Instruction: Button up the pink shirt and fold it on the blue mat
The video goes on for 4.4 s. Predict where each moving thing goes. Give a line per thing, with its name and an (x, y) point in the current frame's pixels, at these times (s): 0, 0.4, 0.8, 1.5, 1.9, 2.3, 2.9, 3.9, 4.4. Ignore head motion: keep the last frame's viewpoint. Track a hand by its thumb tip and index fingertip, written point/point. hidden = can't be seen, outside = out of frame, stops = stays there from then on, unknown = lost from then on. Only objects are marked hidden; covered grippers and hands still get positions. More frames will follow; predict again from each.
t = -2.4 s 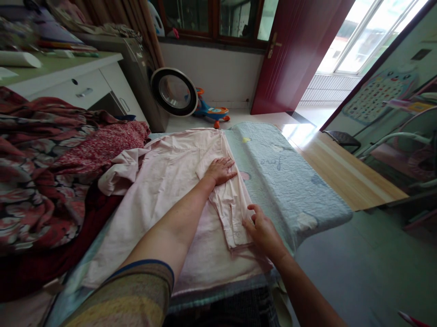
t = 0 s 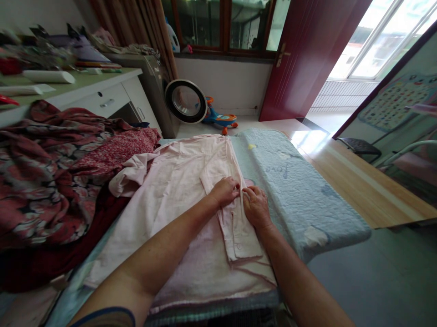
left hand: (238, 192)/(239, 191) (237, 192)/(236, 192) (233, 189)/(232, 189) (231, 202)/(235, 193) (210, 187)/(205, 181) (211, 182)/(204, 178) (203, 175)/(203, 177) (210, 196)/(206, 180) (219, 206)/(208, 186)
right hand: (245, 195)/(241, 191) (244, 196)/(240, 190) (243, 197)/(239, 190) (239, 192)/(233, 187) (237, 178)/(232, 173) (235, 178)/(231, 175) (226, 181)/(228, 174) (231, 200)/(227, 194) (230, 205)/(228, 195)

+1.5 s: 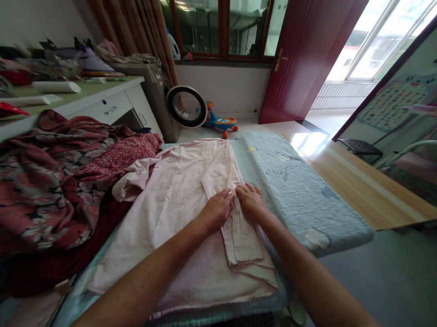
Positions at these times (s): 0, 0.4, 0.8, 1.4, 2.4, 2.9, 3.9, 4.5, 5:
left hand: (231, 205)/(236, 196) (210, 190)/(206, 185) (212, 186)/(204, 182) (204, 178)/(204, 181) (211, 200)/(207, 184) (220, 209)/(209, 189) (223, 212)/(220, 209) (226, 214)/(226, 213) (226, 213)/(228, 210)
right hand: (240, 195)/(234, 190) (237, 181)/(232, 176) (235, 182)/(231, 178) (226, 184)/(229, 177) (232, 203)/(228, 197) (231, 208)/(228, 198) (234, 227)/(235, 204) (247, 256)/(242, 255) (243, 252)/(247, 258)

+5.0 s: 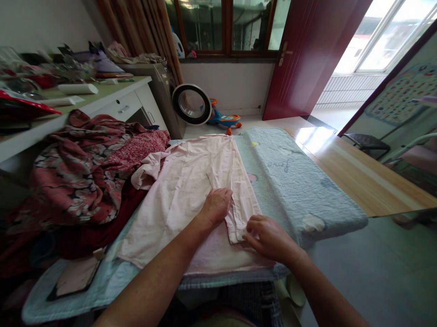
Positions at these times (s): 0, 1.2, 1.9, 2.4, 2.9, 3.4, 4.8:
pale pink shirt: (199, 191) (200, 186) (198, 182) stops
left hand: (230, 200)/(232, 198) (219, 169)/(217, 168) (226, 165)/(231, 164) (228, 169)/(230, 162) (230, 173)/(232, 167) (216, 166)/(219, 164) (212, 168)/(211, 171)
right hand: (245, 231)/(249, 236) (235, 169)/(230, 168) (228, 174)/(228, 167) (231, 165)/(231, 160) (227, 152)/(224, 150) stops

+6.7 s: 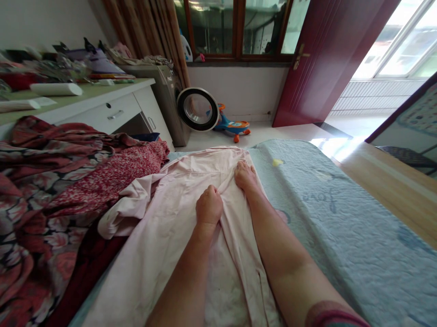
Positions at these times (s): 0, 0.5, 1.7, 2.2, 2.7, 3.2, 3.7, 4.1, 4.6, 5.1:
left hand: (216, 193)/(218, 194) (221, 194)/(221, 196) (234, 195)/(238, 191) (234, 198)/(237, 187) (234, 197)/(236, 188) (240, 200)/(235, 189) (229, 196)/(231, 189) (242, 199)/(234, 189) (225, 195)/(226, 187) (241, 202)/(244, 192)
right hand: (238, 169)/(236, 164) (238, 170)/(236, 164) (236, 170)/(238, 161) (234, 162)/(238, 161) (236, 163)/(239, 161) (234, 162)/(238, 157) (247, 159)/(243, 155) (246, 176)/(241, 174) (251, 180)/(245, 174) (253, 194)/(248, 194)

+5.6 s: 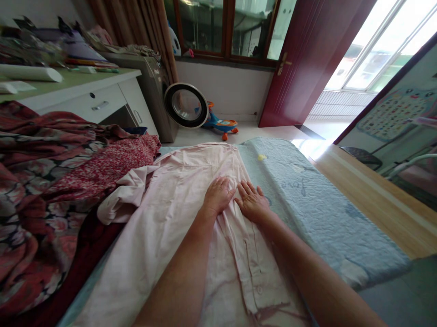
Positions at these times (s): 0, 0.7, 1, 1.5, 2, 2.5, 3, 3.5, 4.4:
pale pink shirt: (191, 209) (191, 208) (192, 208) (190, 208) (190, 208) (192, 207) (193, 206) (192, 210) (194, 218)
left hand: (232, 190)/(229, 181) (232, 191)/(229, 180) (230, 190)/(226, 180) (229, 194)/(225, 179) (224, 187)/(223, 178) stops
right hand: (235, 199)/(237, 186) (236, 182)/(232, 175) (234, 180)/(234, 172) (232, 177)/(233, 173) (239, 184)/(237, 178) (219, 169)/(221, 163) (222, 160)/(226, 154) (223, 186)/(225, 178) (240, 259)/(243, 229)

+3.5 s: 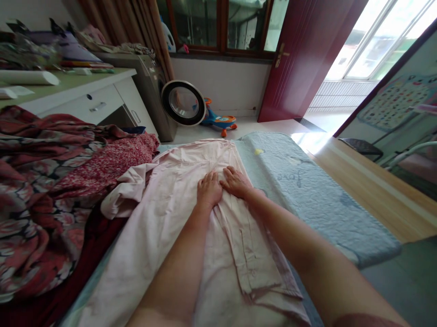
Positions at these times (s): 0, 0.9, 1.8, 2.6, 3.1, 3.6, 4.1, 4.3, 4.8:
pale pink shirt: (191, 204) (193, 211) (193, 214) (191, 226) (196, 229) (197, 229) (194, 229) stops
left hand: (220, 182)/(218, 173) (220, 182)/(219, 173) (214, 180)/(216, 175) (189, 271)/(190, 243) (150, 270)/(150, 247) (122, 279)/(113, 256) (102, 277)/(108, 268) (97, 272)/(105, 259) (150, 269)/(161, 245)
right hand: (220, 181)/(222, 173) (236, 247)/(240, 220) (214, 324)/(214, 268) (221, 313)/(219, 270) (212, 274)/(210, 261) (216, 255)/(212, 253) (219, 245)/(215, 249) (222, 244)/(218, 252) (218, 251)/(217, 255)

